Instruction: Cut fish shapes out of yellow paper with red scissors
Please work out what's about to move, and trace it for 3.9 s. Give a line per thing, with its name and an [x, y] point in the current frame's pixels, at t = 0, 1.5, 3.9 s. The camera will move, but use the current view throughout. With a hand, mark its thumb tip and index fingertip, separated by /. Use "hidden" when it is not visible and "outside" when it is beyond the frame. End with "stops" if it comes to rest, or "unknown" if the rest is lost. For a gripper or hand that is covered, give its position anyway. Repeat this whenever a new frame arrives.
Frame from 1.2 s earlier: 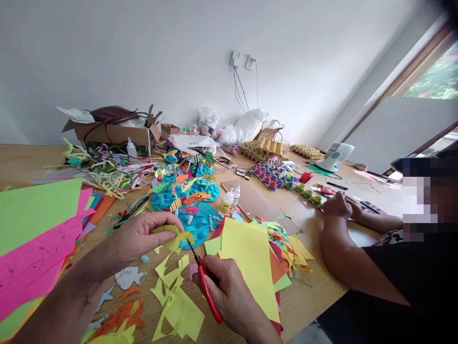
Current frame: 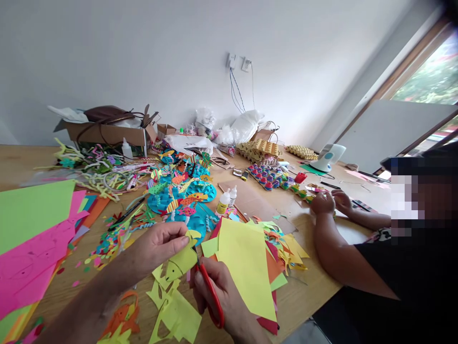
red-handled scissors: [205, 281] [205, 285] [212, 297]
yellow paper fish cutout: [182, 256] [184, 263] [164, 292]
left hand: [190, 235]/[177, 248] [194, 242]/[180, 256] [187, 273]/[172, 278]
right hand: [195, 269]/[197, 293] [190, 274]/[202, 296] [201, 298]/[221, 305]

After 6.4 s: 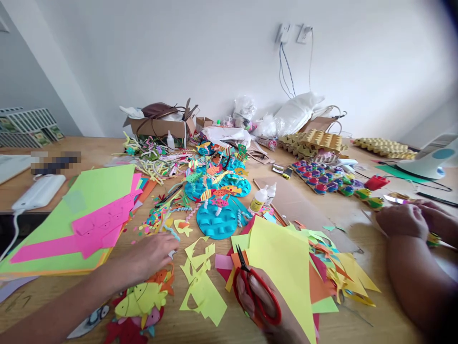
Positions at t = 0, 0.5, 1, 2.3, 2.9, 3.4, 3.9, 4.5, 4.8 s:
red-handled scissors: [252, 284] [306, 290] [275, 296] [256, 280] [273, 243] [257, 225] [251, 229] [252, 251] [247, 236]
yellow paper piece with fish outline: [208, 298] [208, 298] [208, 298] [213, 260] [233, 249] [220, 232] [215, 219] [207, 213] [211, 215]
left hand: [169, 255]/[176, 259] [145, 220]/[147, 222] [174, 274]/[189, 276] [215, 270]/[209, 276] [207, 242]/[223, 235] [229, 231]/[233, 227] [225, 231]/[232, 230] [217, 220]/[212, 236] [222, 228]/[216, 241]
right hand: [248, 274]/[241, 297] [302, 277]/[290, 304] [270, 302]/[277, 304] [240, 275]/[240, 284] [250, 242]/[256, 240] [233, 229]/[242, 228] [232, 230]/[239, 233] [227, 252]/[232, 254] [224, 236]/[231, 234]

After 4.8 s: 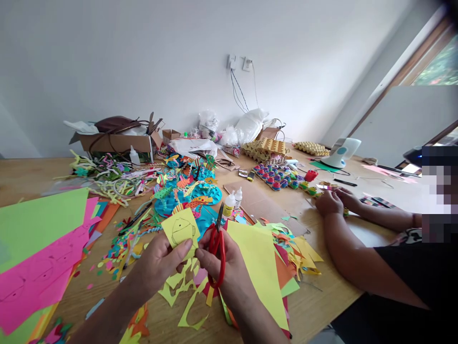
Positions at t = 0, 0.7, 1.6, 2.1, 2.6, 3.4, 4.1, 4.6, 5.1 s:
red-handled scissors: [218, 245] [207, 283] [208, 283] [209, 283] [211, 289] stops
yellow paper piece with fish outline: [181, 232] [169, 223] [175, 226] [177, 227] [177, 230] [179, 231] [181, 235] stops
left hand: [194, 242]/[189, 257] [186, 236]/[189, 239] [191, 242]/[194, 246] [190, 243]/[192, 249] [189, 245]/[192, 249] [191, 246]/[194, 252] [191, 253]/[191, 256] [189, 248]/[191, 254] [189, 248]/[190, 255]
right hand: [195, 251]/[203, 246] [195, 277]/[208, 292] [195, 276]/[209, 294] [196, 277]/[214, 295] [199, 284]/[213, 297] [197, 282]/[213, 299] stops

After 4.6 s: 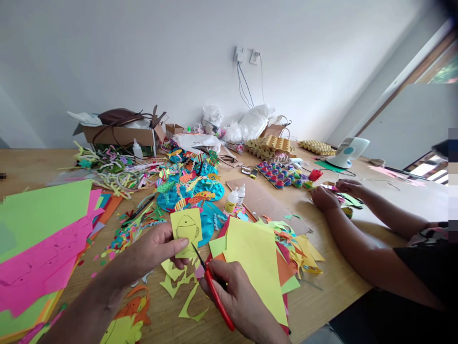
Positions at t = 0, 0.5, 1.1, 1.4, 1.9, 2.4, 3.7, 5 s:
left hand: [191, 242]/[194, 248] [192, 243]/[192, 249] [194, 240]/[192, 243] [194, 242]/[193, 244] [193, 241]/[192, 245] [200, 234]/[198, 240] [203, 234]/[201, 236] [203, 234]/[204, 221]

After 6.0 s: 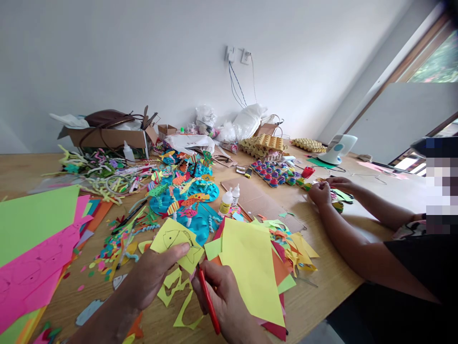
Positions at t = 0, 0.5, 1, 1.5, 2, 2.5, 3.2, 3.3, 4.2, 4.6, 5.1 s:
yellow paper piece with fish outline: [177, 243] [176, 242] [177, 243] [178, 244] [183, 246] [183, 246] [183, 248] [183, 248] [184, 253] stops
left hand: [193, 243]/[193, 246] [193, 244]/[196, 243] [194, 245]/[193, 249] [191, 238]/[190, 238] [195, 238]/[189, 245] [194, 238]/[187, 244] [196, 241]/[193, 251] [196, 241]/[192, 255] [198, 244]/[196, 243] stops
right hand: [186, 278]/[200, 296] [188, 276]/[203, 301] [187, 280]/[202, 300] [186, 279]/[202, 299] [193, 270]/[197, 297] [185, 274]/[200, 297] [185, 274]/[197, 299] [186, 273]/[199, 297] [186, 277]/[202, 300] [187, 279]/[206, 302] [188, 281]/[208, 303]

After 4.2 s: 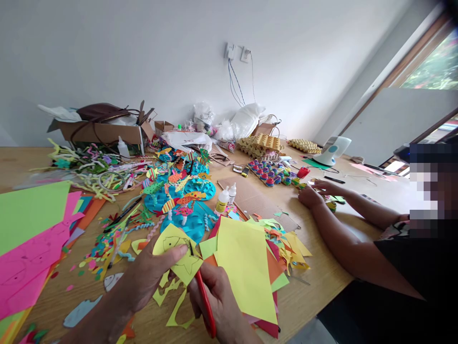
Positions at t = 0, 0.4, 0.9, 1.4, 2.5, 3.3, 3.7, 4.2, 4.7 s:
red-handled scissors: [203, 290] [202, 291] [203, 290] [203, 291] [201, 295] [203, 300] [203, 300] [207, 304] [207, 294]
yellow paper piece with fish outline: [177, 252] [176, 254] [176, 255] [175, 256] [173, 262] [170, 268] [170, 270] [169, 277] [171, 264]
left hand: [193, 243]/[191, 242] [191, 245]/[189, 240] [190, 245]/[191, 242] [189, 247]/[189, 245] [184, 254]/[186, 246] [181, 265]/[184, 259] [179, 267]/[183, 259] [176, 274]/[175, 268] [188, 258]/[190, 259]
right hand: [179, 277]/[195, 300] [181, 279]/[199, 302] [182, 281]/[202, 302] [182, 282]/[198, 303] [185, 289]/[200, 307] [189, 293]/[207, 311] [188, 296]/[207, 311] [195, 300]/[214, 311] [193, 288]/[212, 304]

